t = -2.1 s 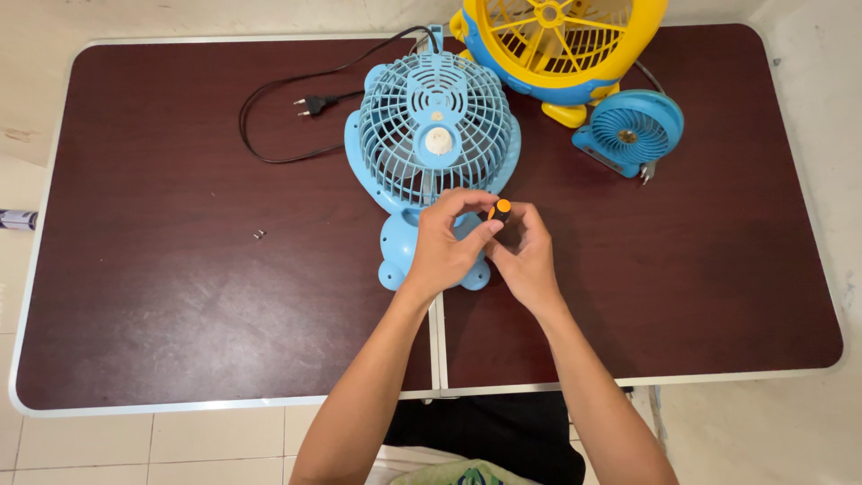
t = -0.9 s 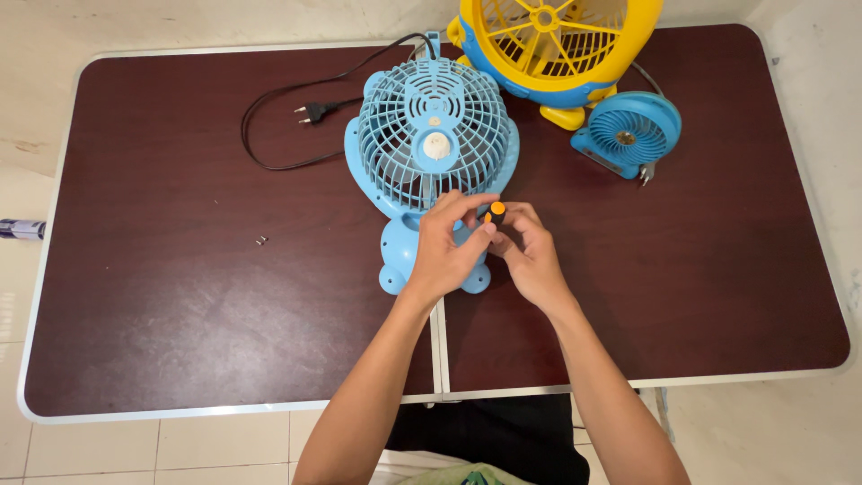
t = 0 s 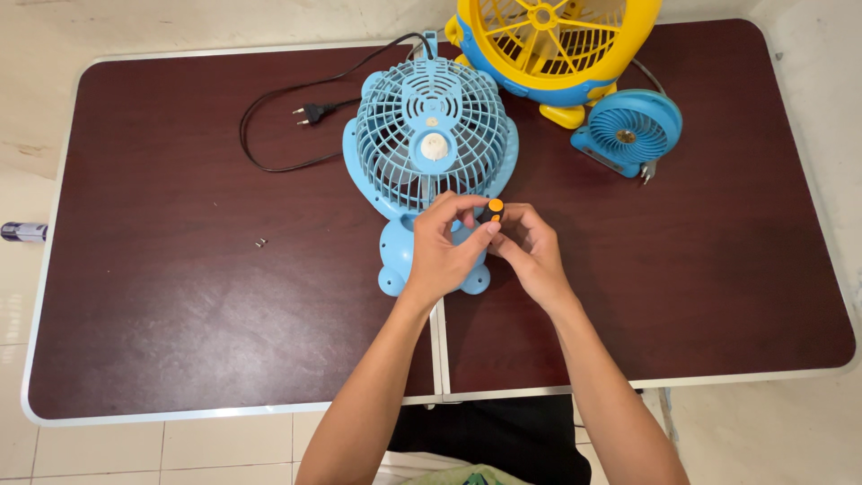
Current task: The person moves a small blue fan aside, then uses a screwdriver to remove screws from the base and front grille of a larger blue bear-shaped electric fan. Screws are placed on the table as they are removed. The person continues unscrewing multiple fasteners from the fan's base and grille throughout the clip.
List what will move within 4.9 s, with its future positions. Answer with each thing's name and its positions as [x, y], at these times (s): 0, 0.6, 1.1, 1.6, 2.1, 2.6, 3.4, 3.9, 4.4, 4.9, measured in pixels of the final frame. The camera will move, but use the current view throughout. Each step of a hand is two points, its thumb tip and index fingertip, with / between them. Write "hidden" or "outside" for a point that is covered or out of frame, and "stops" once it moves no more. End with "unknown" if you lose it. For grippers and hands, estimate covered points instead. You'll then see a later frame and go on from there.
black and orange screwdriver: [493, 213] [494, 214] [497, 215] [495, 214] [493, 213] [487, 212] [429, 192] [292, 212] [216, 251] [208, 253]
small metal screw: hidden hidden hidden hidden hidden hidden [476, 218] [329, 225] [237, 256] [219, 253]
left hand: [496, 229]/[490, 205] [496, 228]/[490, 206] [496, 229]/[495, 205] [493, 230]/[494, 204] [493, 227]/[492, 201] [492, 224]/[489, 198] [427, 194]/[424, 177] [287, 210]/[286, 191] [208, 246]/[209, 229] [199, 248]/[205, 235]
right hand: [495, 234]/[494, 219] [494, 237]/[494, 223] [488, 239]/[493, 221] [487, 238]/[491, 219] [494, 243]/[497, 221] [483, 248]/[493, 230] [480, 217]/[480, 208] [350, 221]/[340, 216] [256, 252]/[256, 248] [238, 246]/[238, 245]

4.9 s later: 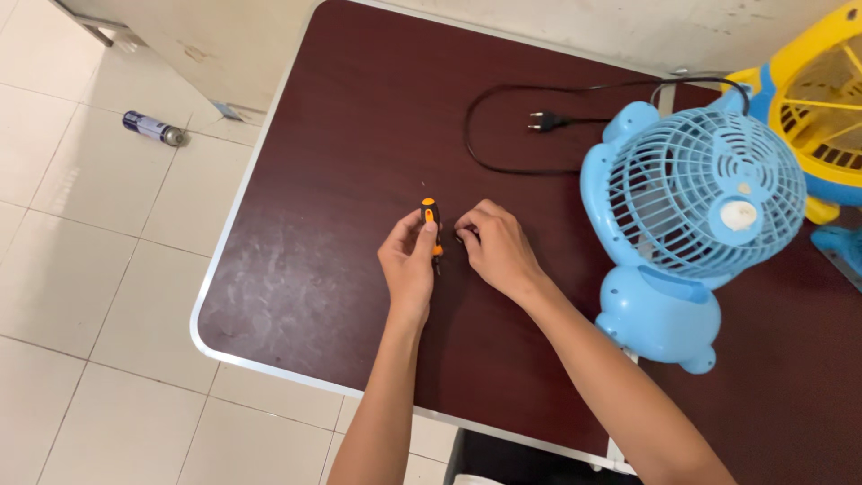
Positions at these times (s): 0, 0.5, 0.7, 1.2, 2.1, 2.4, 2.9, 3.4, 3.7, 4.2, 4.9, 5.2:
black and orange screwdriver: [432, 230] [436, 225] [438, 226] [476, 231] [707, 277] [698, 261] [653, 241] [638, 254] [713, 282] [831, 299] [753, 286] [748, 288]
light blue bear-shaped fan: [687, 222] [687, 222] [687, 222] [687, 222] [687, 222] [679, 217] [683, 227] [686, 247] [709, 254] stops
small metal screw: [458, 237] [456, 234] [481, 234] stops
left hand: [430, 223]/[431, 210] [435, 219]/[435, 207] [438, 220]/[438, 209] [469, 224]/[479, 208] [709, 282]/[731, 236] [713, 284]/[707, 200] [685, 279]/[653, 190] [667, 296]/[638, 207] [720, 301]/[720, 258] [820, 316]/[851, 274] [775, 310]/[807, 286] [767, 314]/[798, 289]
right hand: [464, 232]/[462, 231] [464, 233]/[461, 231] [466, 235]/[463, 231] [518, 243]/[515, 233] [769, 284]/[848, 211] [742, 283]/[825, 187] [724, 284]/[790, 194] [719, 305]/[777, 229] [750, 293]/[761, 273] [738, 315]/[745, 302] [714, 305]/[725, 295] [711, 300]/[726, 295]

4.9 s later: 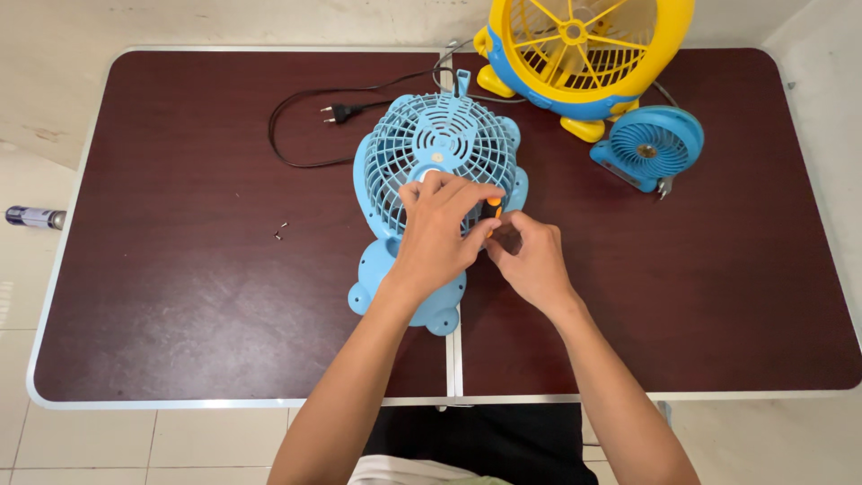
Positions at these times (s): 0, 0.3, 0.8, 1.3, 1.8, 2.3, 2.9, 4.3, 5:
black and orange screwdriver: [492, 212] [490, 214] [490, 218] [488, 223] [485, 226] [485, 226] [487, 224] [531, 155] [556, 147]
left hand: [496, 226]/[500, 198] [493, 231]/[497, 202] [493, 233]/[498, 210] [485, 229]/[500, 207] [503, 241]/[483, 218] [485, 238]/[492, 219] [487, 242]/[493, 217] [529, 162]/[542, 142] [528, 162]/[541, 105]
right hand: [486, 238]/[494, 227] [485, 235]/[496, 226] [485, 236]/[498, 229] [490, 240]/[494, 230] [479, 243]/[487, 231] [477, 241]/[486, 227] [484, 243]/[490, 234] [521, 178]/[525, 162] [538, 166]/[541, 151]

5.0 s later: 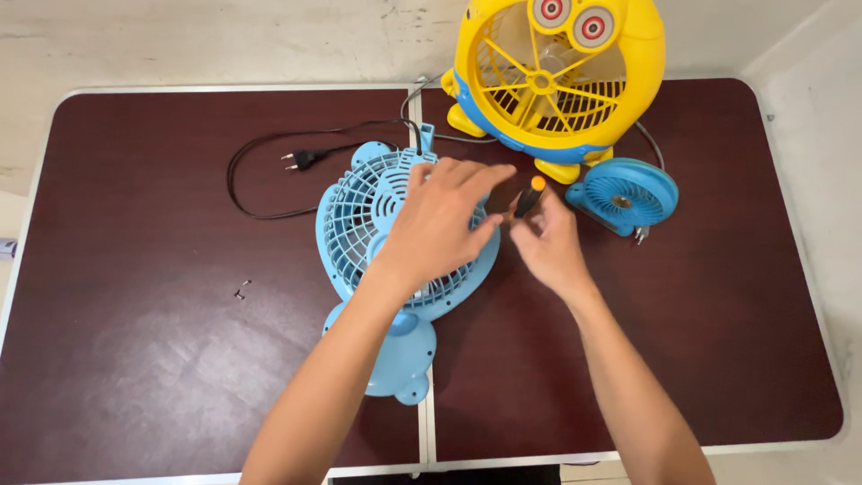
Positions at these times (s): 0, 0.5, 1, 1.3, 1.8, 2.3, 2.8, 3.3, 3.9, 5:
black and orange screwdriver: [528, 199] [477, 160] [488, 172] [508, 191] [534, 222] [532, 236] [530, 245] [482, 291] stops
light blue bear-shaped fan: [403, 253] [399, 253] [400, 256] [416, 251] [429, 250] [430, 248] [424, 244] [415, 242] stops
left hand: [498, 223]/[509, 168] [437, 290]/[361, 198] [423, 295]/[371, 196] [412, 292]/[400, 188] [422, 289]/[396, 210] [438, 301]/[385, 200] [419, 294]/[387, 188] [472, 298]/[483, 267] [474, 304]/[486, 285] [477, 303]/[485, 282]
right hand: [511, 217]/[514, 203] [475, 184]/[471, 159] [486, 196]/[484, 171] [505, 210]/[507, 196] [529, 237]/[531, 227] [521, 252]/[523, 243] [513, 263]/[514, 250] [476, 307]/[476, 297] [469, 304]/[474, 296] [468, 301]/[474, 293]

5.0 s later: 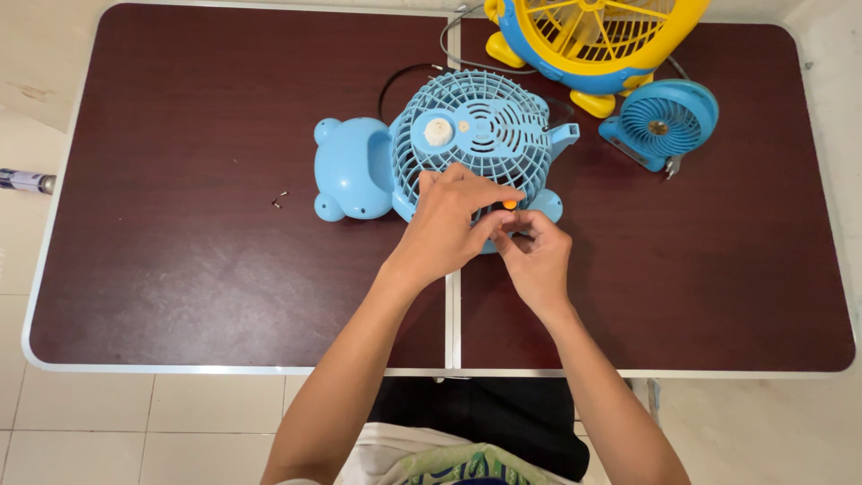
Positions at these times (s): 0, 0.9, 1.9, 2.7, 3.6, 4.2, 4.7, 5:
black and orange screwdriver: [508, 210] [508, 217] [505, 219] [502, 219] [500, 220] [502, 223] [501, 221] [503, 228]
left hand: [508, 220]/[517, 199] [504, 227]/[520, 212] [488, 225]/[520, 219] [503, 231]/[506, 219] [501, 233]/[525, 206] [511, 235]/[515, 218] [523, 237]/[498, 218] [498, 232]/[519, 225]

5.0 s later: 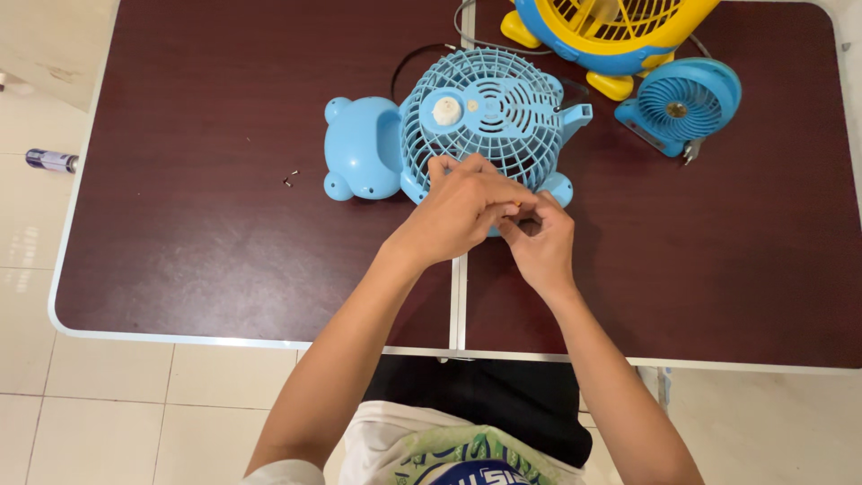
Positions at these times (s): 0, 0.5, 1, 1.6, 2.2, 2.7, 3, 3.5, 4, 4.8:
left hand: [507, 213]/[530, 206] [535, 226]/[505, 206] [506, 216]/[541, 198] [534, 229]/[507, 205] [529, 234]/[504, 211] [514, 223]/[533, 194] [529, 221]/[507, 202] [527, 220]/[525, 183] [517, 220]/[522, 199] [524, 221]/[504, 202]

